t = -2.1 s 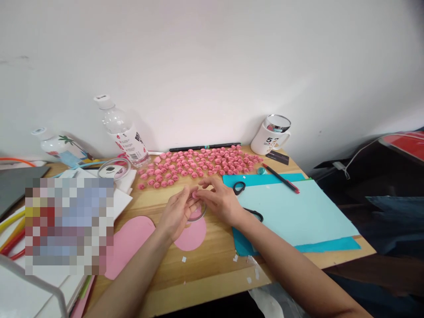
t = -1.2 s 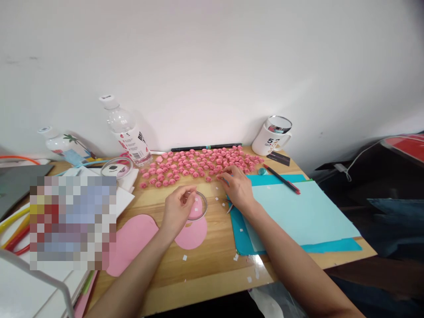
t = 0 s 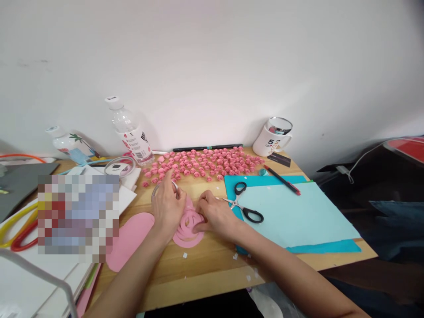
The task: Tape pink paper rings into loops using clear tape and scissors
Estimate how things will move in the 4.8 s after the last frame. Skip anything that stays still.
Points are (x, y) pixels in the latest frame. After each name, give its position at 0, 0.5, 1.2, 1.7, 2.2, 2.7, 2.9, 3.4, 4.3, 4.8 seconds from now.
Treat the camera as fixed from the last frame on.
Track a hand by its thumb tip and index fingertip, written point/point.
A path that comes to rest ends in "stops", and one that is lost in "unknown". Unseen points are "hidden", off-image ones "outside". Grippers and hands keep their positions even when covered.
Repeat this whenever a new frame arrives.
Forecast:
pink paper spiral strip: (190, 224) (216, 186) (204, 191) (204, 213) (203, 210) (201, 208) (201, 208) (203, 210) stops
round clear lid with metal rim: (164, 194) hidden hidden hidden hidden hidden hidden (172, 204) stops
left hand: (177, 192)/(175, 170) (188, 192)/(186, 181) (196, 188)/(199, 183) (200, 191)/(198, 196) (199, 191)/(198, 195) (198, 189)/(198, 192) (198, 189)/(198, 193) (201, 192)/(199, 195) stops
right hand: (196, 232)/(199, 214) (218, 186)/(223, 184) (212, 182)/(212, 169) (202, 194)/(202, 192) (202, 194)/(202, 192) (206, 190)/(204, 186) (206, 193)/(204, 186) (205, 192)/(204, 186) (205, 195)/(206, 187) (206, 191)/(207, 187)

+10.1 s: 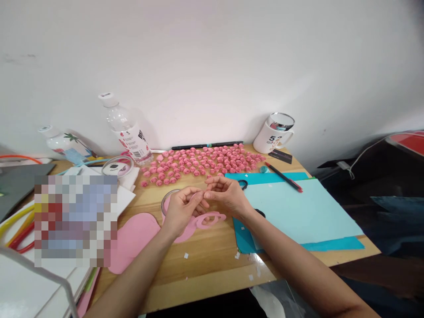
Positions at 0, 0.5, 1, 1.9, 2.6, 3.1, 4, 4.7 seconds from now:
pink paper spiral strip: (207, 218) (206, 216) (207, 217) (210, 219) (207, 205) (209, 203) (205, 204) (204, 205)
left hand: (206, 194)/(204, 196) (203, 190)/(202, 193) (205, 192)/(204, 199) (210, 197)/(204, 212) (204, 192)/(208, 190) (202, 189)/(205, 193) stops
right hand: (206, 197)/(207, 184) (208, 189)/(206, 183) (204, 196)/(207, 186) (200, 209)/(208, 199) (208, 189)/(203, 188) (209, 185)/(208, 175) (207, 187)/(206, 184) (210, 185)/(211, 185)

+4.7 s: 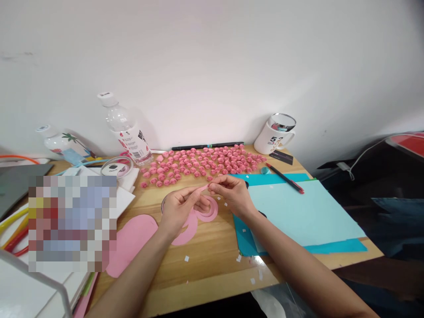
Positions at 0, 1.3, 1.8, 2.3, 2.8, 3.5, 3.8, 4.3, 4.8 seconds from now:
pink paper spiral strip: (205, 207) (204, 204) (204, 203) (204, 198) (204, 199) (205, 201) (202, 201) (208, 203) (207, 197)
left hand: (204, 192)/(207, 195) (203, 190)/(207, 202) (203, 190)/(208, 191) (205, 190)/(209, 193) (203, 190)/(209, 191) (201, 191)/(207, 192) (201, 191)/(208, 195) (203, 192)/(209, 194) (201, 191)/(206, 186)
right hand: (211, 186)/(213, 186) (212, 184)/(214, 183) (215, 181)/(214, 178) (215, 182)/(218, 182) (216, 181)/(215, 179) (217, 179)/(216, 177) (215, 180)/(217, 180) (217, 180)/(219, 181) (218, 178)/(218, 174)

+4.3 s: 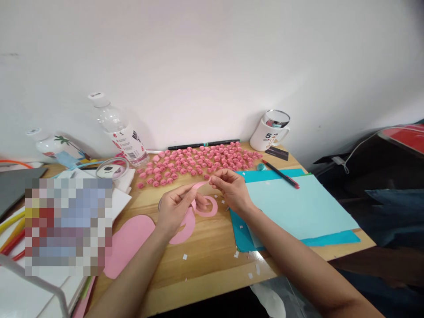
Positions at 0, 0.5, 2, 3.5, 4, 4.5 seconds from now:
pink paper spiral strip: (204, 201) (203, 195) (222, 172) (221, 175) stops
left hand: (199, 191)/(205, 192) (197, 190)/(202, 185) (220, 209)/(221, 188) outside outside/(284, 299) (204, 294)/(206, 261)
right hand: (212, 178)/(215, 180) (214, 176)/(213, 173) (241, 156)/(242, 156) (238, 157)/(241, 156) (238, 156)/(239, 156) (235, 158)/(238, 156)

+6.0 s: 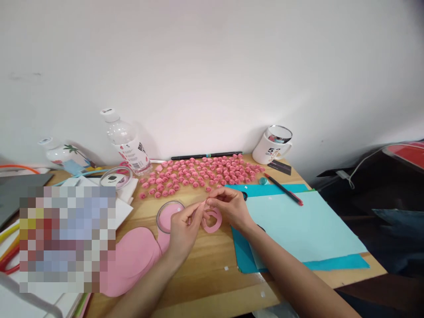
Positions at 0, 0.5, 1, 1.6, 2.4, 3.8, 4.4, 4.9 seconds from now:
pink paper spiral strip: (211, 218) (210, 218) (209, 217) (207, 214) (210, 217) (202, 207) stops
left hand: (205, 207)/(212, 209) (203, 206)/(209, 205) (200, 204)/(205, 202) (201, 203)/(205, 202) (204, 205)/(207, 199) (200, 202)/(203, 198) (205, 205)/(208, 198) (204, 206)/(208, 201)

